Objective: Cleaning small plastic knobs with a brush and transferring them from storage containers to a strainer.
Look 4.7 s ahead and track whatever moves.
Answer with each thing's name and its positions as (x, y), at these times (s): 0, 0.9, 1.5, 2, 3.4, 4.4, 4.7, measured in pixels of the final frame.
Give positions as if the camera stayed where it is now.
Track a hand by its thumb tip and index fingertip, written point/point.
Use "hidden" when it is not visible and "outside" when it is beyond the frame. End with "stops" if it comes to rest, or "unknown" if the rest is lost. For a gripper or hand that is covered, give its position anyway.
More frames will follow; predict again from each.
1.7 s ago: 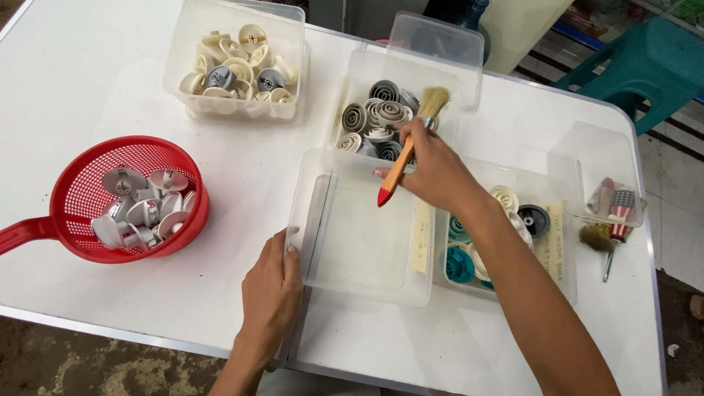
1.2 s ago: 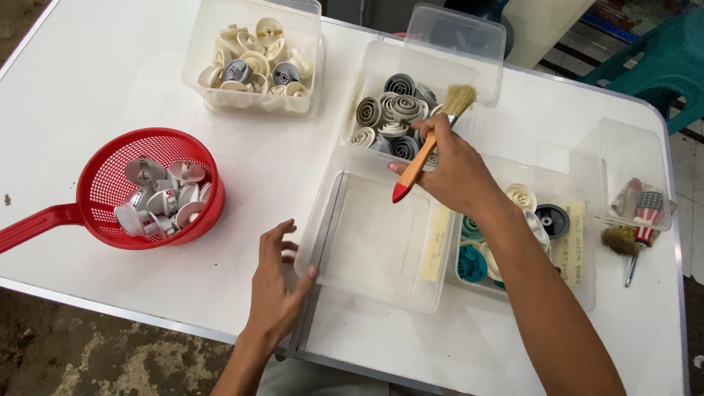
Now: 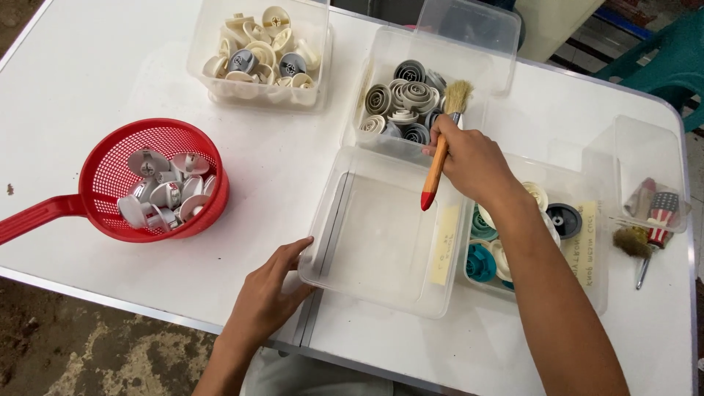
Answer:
wooden paintbrush with red tip: (443, 145) (413, 165) (386, 170) (372, 168) (348, 177) (358, 185) (396, 220)
clear shallow plastic container with yellow label: (384, 231) (368, 236) (359, 238) (352, 232) (343, 239) stops
light gray plastic knob with chrome grip: hidden hidden hidden hidden hidden (188, 171) (305, 158)
left hand: (313, 287)/(309, 242) (321, 299)/(313, 252) (275, 277)/(263, 237) (205, 190)/(199, 164) (185, 178)/(182, 167) (188, 177)/(168, 159) (298, 167)/(307, 138)
right hand: (445, 151)/(436, 147) (393, 179)/(409, 166) (377, 179)/(384, 171) (363, 174)/(370, 166) (343, 182)/(345, 178) (329, 190)/(336, 166) (378, 203)/(370, 176)

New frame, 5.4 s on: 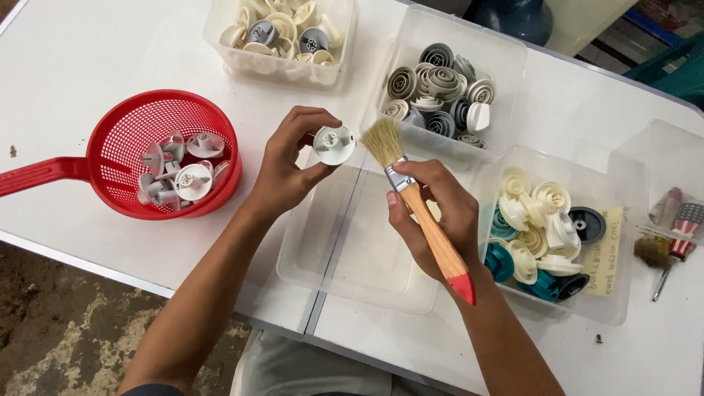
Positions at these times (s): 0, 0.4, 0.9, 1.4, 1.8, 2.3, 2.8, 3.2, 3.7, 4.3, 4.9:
wooden paintbrush with red tip: (417, 205) (411, 222) (421, 234) (431, 236) (428, 230) (418, 239) (412, 253) (405, 251) (415, 263) (417, 240) (447, 241)
light gray plastic knob with chrome grip: (333, 145) (332, 150) (346, 163) (349, 170) stops
left hand: (339, 156)/(339, 123) (336, 161)/(342, 140) (352, 186)/(355, 151) (354, 192)/(361, 159) (355, 194)/(355, 153) (350, 191)/(349, 150) (346, 192)/(349, 153) (346, 195)/(352, 156) (345, 194)/(356, 157) (352, 193)/(354, 148) (354, 194)/(352, 145)
right hand: (393, 194)/(397, 167) (380, 203)/(364, 195) (387, 212)/(384, 198) (399, 210)/(397, 188) (399, 203)/(397, 186) (386, 213)/(384, 202) (383, 225)/(379, 229) (376, 227)/(375, 224) (384, 231)/(374, 227) (390, 212)/(387, 207) (412, 208)/(401, 203)

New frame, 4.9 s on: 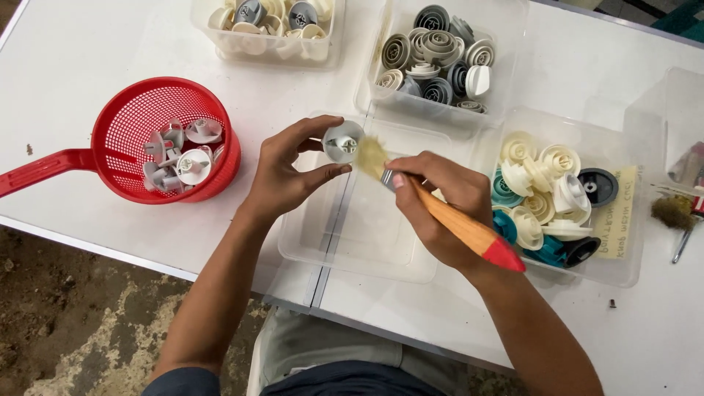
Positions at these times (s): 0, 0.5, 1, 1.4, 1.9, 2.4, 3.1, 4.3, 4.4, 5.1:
wooden paintbrush with red tip: (435, 205) (426, 196) (409, 206) (430, 203) (441, 205) (415, 208) (404, 214) (396, 218) (402, 221) (396, 217)
left hand: (347, 167)/(340, 117) (349, 173)/(342, 123) (350, 168)/(342, 123) (351, 171)/(341, 122) (353, 171)/(341, 123) (353, 174)/(345, 127) (326, 153)/(342, 112) (332, 161)/(348, 126) stops
right hand: (398, 174)/(387, 170) (392, 169)/(386, 158) (377, 184)/(373, 177) (390, 179)/(385, 177) (407, 171)/(398, 163) (382, 184)/(378, 171) (370, 195)/(367, 189) (366, 194)/(362, 187) (371, 195)/(367, 195) (367, 192)/(361, 183)

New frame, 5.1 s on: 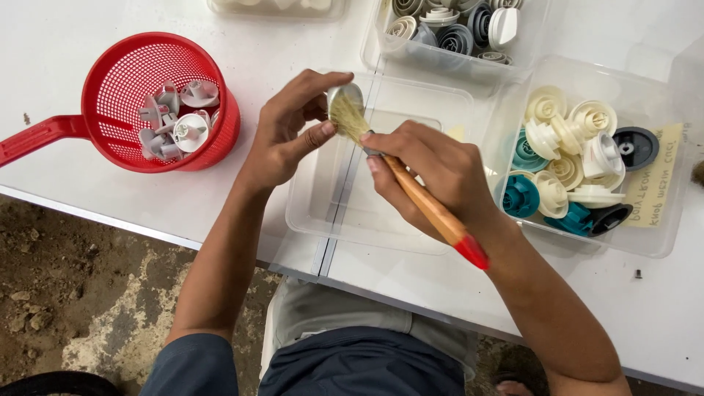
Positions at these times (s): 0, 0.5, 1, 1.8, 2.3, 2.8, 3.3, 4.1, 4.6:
wooden paintbrush with red tip: (407, 180) (405, 189) (420, 186) (416, 168) (412, 175) (421, 182) (407, 187) (420, 159) (427, 179)
light gray plastic knob with chrome grip: (344, 102) (349, 104) (345, 100) (345, 112) (340, 113) (346, 106) (332, 93) (349, 97) (347, 92)
left hand: (336, 123)/(347, 80) (342, 122)/(348, 80) (332, 118)/(337, 71) (322, 114)/(345, 74) (319, 110)/(346, 79) (323, 111)/(346, 74) (320, 116)/(323, 66) (350, 131)/(339, 70) (348, 121)/(336, 65)
right hand: (374, 153)/(368, 142) (373, 159)/(373, 156) (383, 157)/(381, 156) (383, 140)/(379, 132) (382, 144)/(377, 139) (382, 159)/(380, 162) (367, 167)/(362, 164) (386, 136)/(381, 112) (382, 153)/(377, 156)

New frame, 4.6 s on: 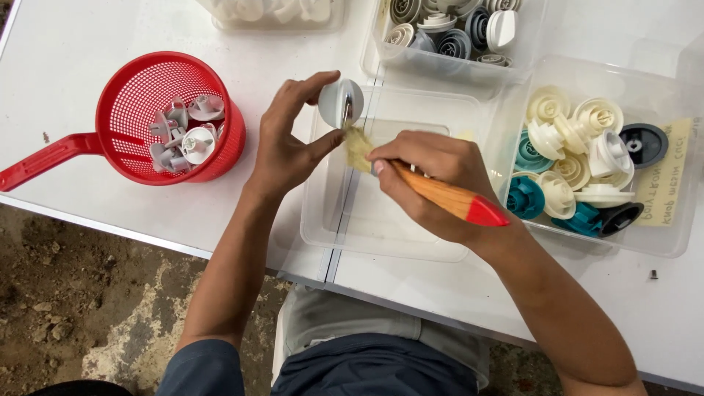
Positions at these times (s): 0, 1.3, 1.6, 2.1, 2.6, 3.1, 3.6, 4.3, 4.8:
wooden paintbrush with red tip: (424, 184) (446, 169) (419, 187) (429, 181) (428, 179) (438, 174) (455, 169) (436, 173) (446, 178)
light gray plastic knob with chrome grip: (341, 103) (440, 220) stops
light gray plastic knob with chrome grip: hidden hidden hidden (195, 139) (185, 144) (160, 137) (325, 87) (341, 114) (352, 127)
left hand: (347, 130)/(333, 77) (186, 112)/(173, 93) (170, 132)/(173, 113) (213, 137)/(205, 120) (205, 142)/(200, 135) (183, 137)/(174, 122) (335, 100)/(326, 80) (354, 130)/(343, 101) (354, 143)/(356, 109)
right hand: (379, 160)/(374, 164) (398, 149)/(388, 151) (380, 172)/(373, 173) (387, 164)/(380, 166) (388, 163)/(380, 162) (397, 154)/(389, 153) (409, 136)/(400, 132) (388, 152)/(386, 126) (396, 152)/(389, 149)

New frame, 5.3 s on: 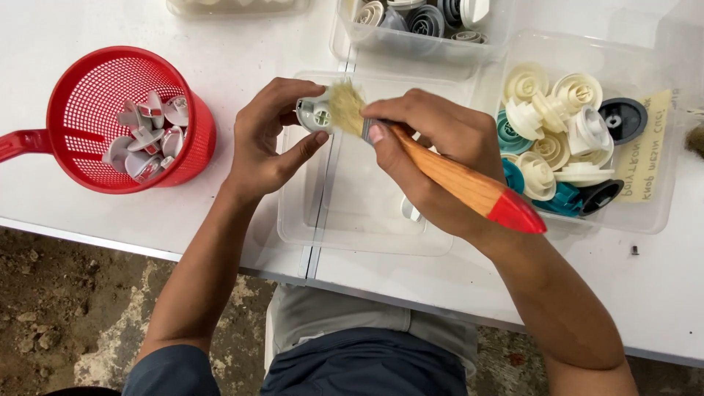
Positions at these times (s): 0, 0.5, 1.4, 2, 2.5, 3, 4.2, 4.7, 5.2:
wooden paintbrush with red tip: (433, 163) (409, 162) (404, 168) (431, 160) (412, 155) (405, 167) (381, 194) (380, 184) (380, 192)
light gray plastic knob with chrome grip: (317, 112) (324, 112) (314, 115) (313, 119) (317, 119) (317, 113) (307, 100) (306, 104) (314, 106)
left hand: (326, 130)/(321, 92) (334, 137)/(319, 91) (296, 121)/(319, 80) (296, 126)/(319, 81) (303, 130)/(314, 82) (309, 129)/(308, 93) (290, 122)/(300, 74) (290, 116)/(301, 74) (302, 116)/(310, 78)
right hand: (374, 125)/(363, 116) (365, 132)/(361, 121) (356, 147)/(348, 143) (374, 125)/(362, 123) (364, 130)/(356, 119) (356, 145)/(345, 138) (348, 163)/(334, 154) stops

